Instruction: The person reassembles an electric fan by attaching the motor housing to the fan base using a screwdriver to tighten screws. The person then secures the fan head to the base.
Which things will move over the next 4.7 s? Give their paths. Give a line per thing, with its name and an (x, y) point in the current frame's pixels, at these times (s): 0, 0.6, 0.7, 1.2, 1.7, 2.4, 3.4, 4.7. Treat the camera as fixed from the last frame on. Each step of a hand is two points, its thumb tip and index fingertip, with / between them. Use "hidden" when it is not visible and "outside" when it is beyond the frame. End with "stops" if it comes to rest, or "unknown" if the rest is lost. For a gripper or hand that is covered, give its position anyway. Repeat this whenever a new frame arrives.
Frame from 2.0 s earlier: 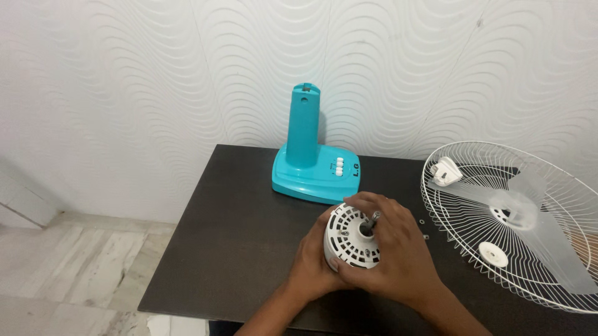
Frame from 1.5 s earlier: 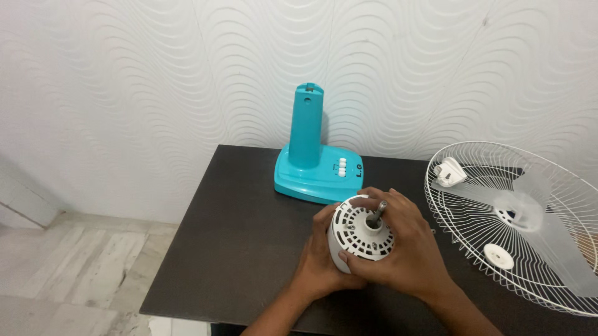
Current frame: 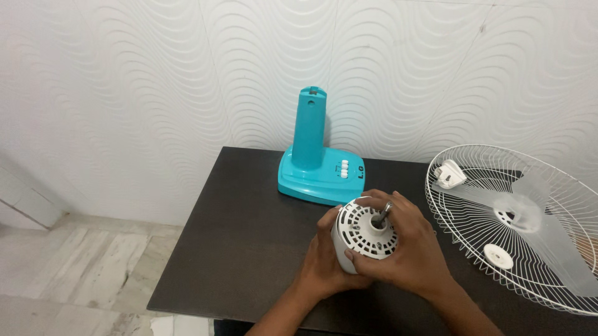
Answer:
white fan motor housing: (363, 236) (363, 234) (366, 234) (365, 233) (358, 234) (355, 232) (375, 234) (375, 241)
left hand: (374, 275)/(342, 210) (378, 272)/(345, 209) (377, 271)/(346, 208) (378, 274)/(343, 212) (376, 275)/(335, 204) (370, 277)/(346, 206) (389, 287)/(356, 200) (380, 282)/(362, 205)
right hand: (351, 255)/(361, 204) (350, 253)/(363, 201) (354, 255)/(363, 202) (351, 254)/(361, 203) (345, 258)/(354, 213) (344, 259)/(342, 211) (366, 254)/(397, 208) (372, 237)/(367, 210)

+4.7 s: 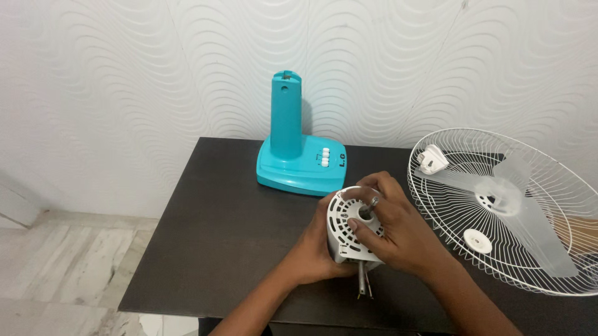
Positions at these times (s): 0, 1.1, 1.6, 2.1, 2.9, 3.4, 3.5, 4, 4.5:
white fan motor housing: (355, 229) (349, 229) (344, 235) (340, 236) (343, 240) (340, 242) (339, 242) (331, 232) (324, 231)
left hand: (362, 270)/(342, 191) (349, 267)/(335, 216) (319, 213)/(316, 208) (310, 200)/(303, 205) (314, 227)/(317, 213) (331, 281)/(321, 211) (331, 282)/(320, 213) (327, 270)/(307, 206) (317, 263)/(291, 202)
right hand: (351, 225)/(346, 197) (361, 255)/(386, 200) (356, 268)/(381, 201) (362, 266)/(374, 200) (361, 275)/(377, 204) (370, 283)/(375, 205) (370, 284)/(375, 204) (364, 267)/(375, 203) (355, 261)/(365, 206)

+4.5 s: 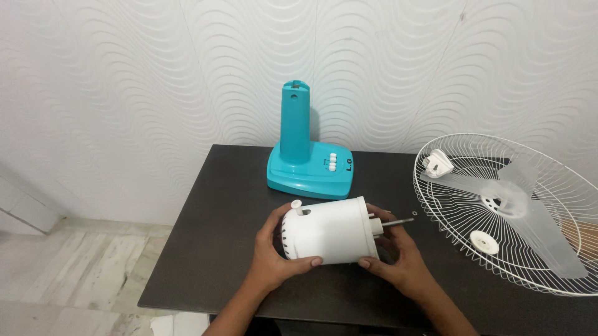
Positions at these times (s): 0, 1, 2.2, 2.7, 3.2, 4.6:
left hand: (322, 261)/(298, 204) (299, 238)/(281, 197) (323, 267)/(277, 200) (327, 267)/(271, 193) (335, 274)/(315, 206) (326, 262)/(310, 201)
right hand: (359, 261)/(369, 209) (370, 226)/(359, 196) (354, 253)/(361, 198) (345, 245)/(357, 191) (354, 272)/(345, 195) (429, 173)/(435, 153)

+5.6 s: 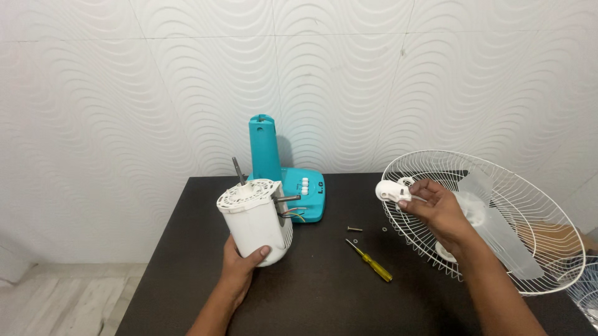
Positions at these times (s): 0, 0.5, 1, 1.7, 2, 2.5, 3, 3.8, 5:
white fan motor housing: (256, 222) (260, 221) (263, 223) (264, 222) (262, 221) (265, 221) (266, 221) (262, 221) (271, 224)
white plastic neck bracket: (392, 191) (346, 219) (324, 234) (335, 236) (340, 233) (332, 256) (327, 261) (319, 265) (334, 218)
left hand: (267, 247)/(256, 227) (272, 249)/(260, 225) (276, 249)/(260, 223) (276, 249)/(261, 224) (274, 248)/(261, 222) (276, 248)/(263, 223) (277, 248)/(262, 223) (273, 247)/(261, 222) (282, 253)/(266, 223)
right hand: (402, 203)/(407, 192) (354, 238)/(349, 211) (334, 244)/(330, 229) (348, 230)/(335, 235) (352, 232)/(342, 223) (341, 246)/(338, 231) (335, 252)/(326, 245) (320, 272)/(315, 246) (337, 222)/(334, 205)

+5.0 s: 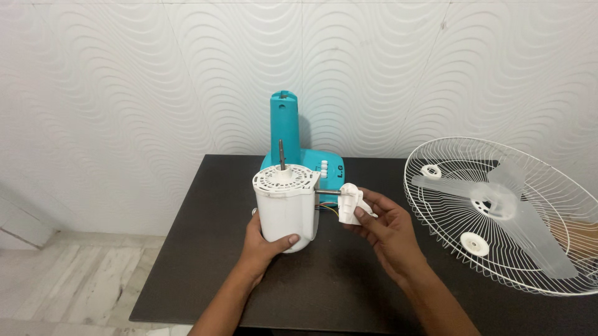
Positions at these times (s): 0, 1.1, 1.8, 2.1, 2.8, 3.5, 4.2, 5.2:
white fan motor housing: (287, 207) (307, 218) (303, 230) (298, 234) (298, 231) (294, 226) stops
white plastic neck bracket: (353, 204) (352, 224) (333, 263) (325, 270) (328, 265) (327, 260) (321, 266) (323, 268)
left hand: (298, 237)/(281, 206) (310, 255)/(292, 207) (298, 255)/(284, 221) (293, 253)/(276, 223) (291, 251)/(273, 213) (287, 240)/(257, 219) (290, 247)/(270, 207) (315, 262)/(328, 208)
right hand: (357, 208)/(353, 191) (351, 235)/(352, 216) (333, 259)/(350, 218) (327, 266)/(336, 229) (328, 265)/(338, 232) (322, 279)/(336, 227) (328, 257)/(331, 235) (422, 216)/(423, 204)

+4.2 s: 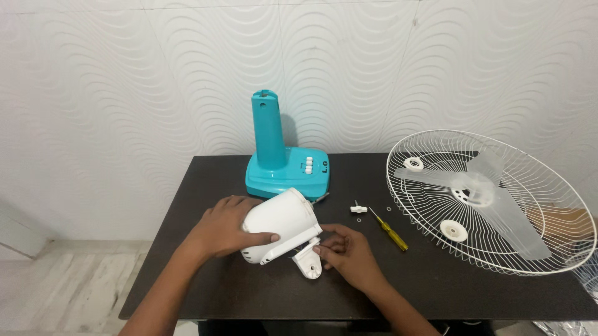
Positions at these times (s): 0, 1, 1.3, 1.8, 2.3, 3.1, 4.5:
white fan motor housing: (279, 225) (277, 225) (277, 222) (277, 222) (277, 221) (277, 222) (233, 228)
white plastic neck bracket: (308, 259) (309, 260) (312, 255) (313, 254) (310, 249) (309, 252) (269, 238)
left hand: (276, 241)/(257, 205) (301, 254)/(312, 203) (301, 249)/(306, 197) (309, 246)/(307, 194) (301, 244)/(305, 193) (308, 249)/(307, 191) (258, 236)/(247, 187)
right hand: (315, 250)/(318, 230) (403, 206)/(403, 195) (412, 239)/(419, 221) (430, 230)/(428, 221) (415, 231)/(419, 216) (315, 274)/(315, 249) (311, 218)/(315, 197)

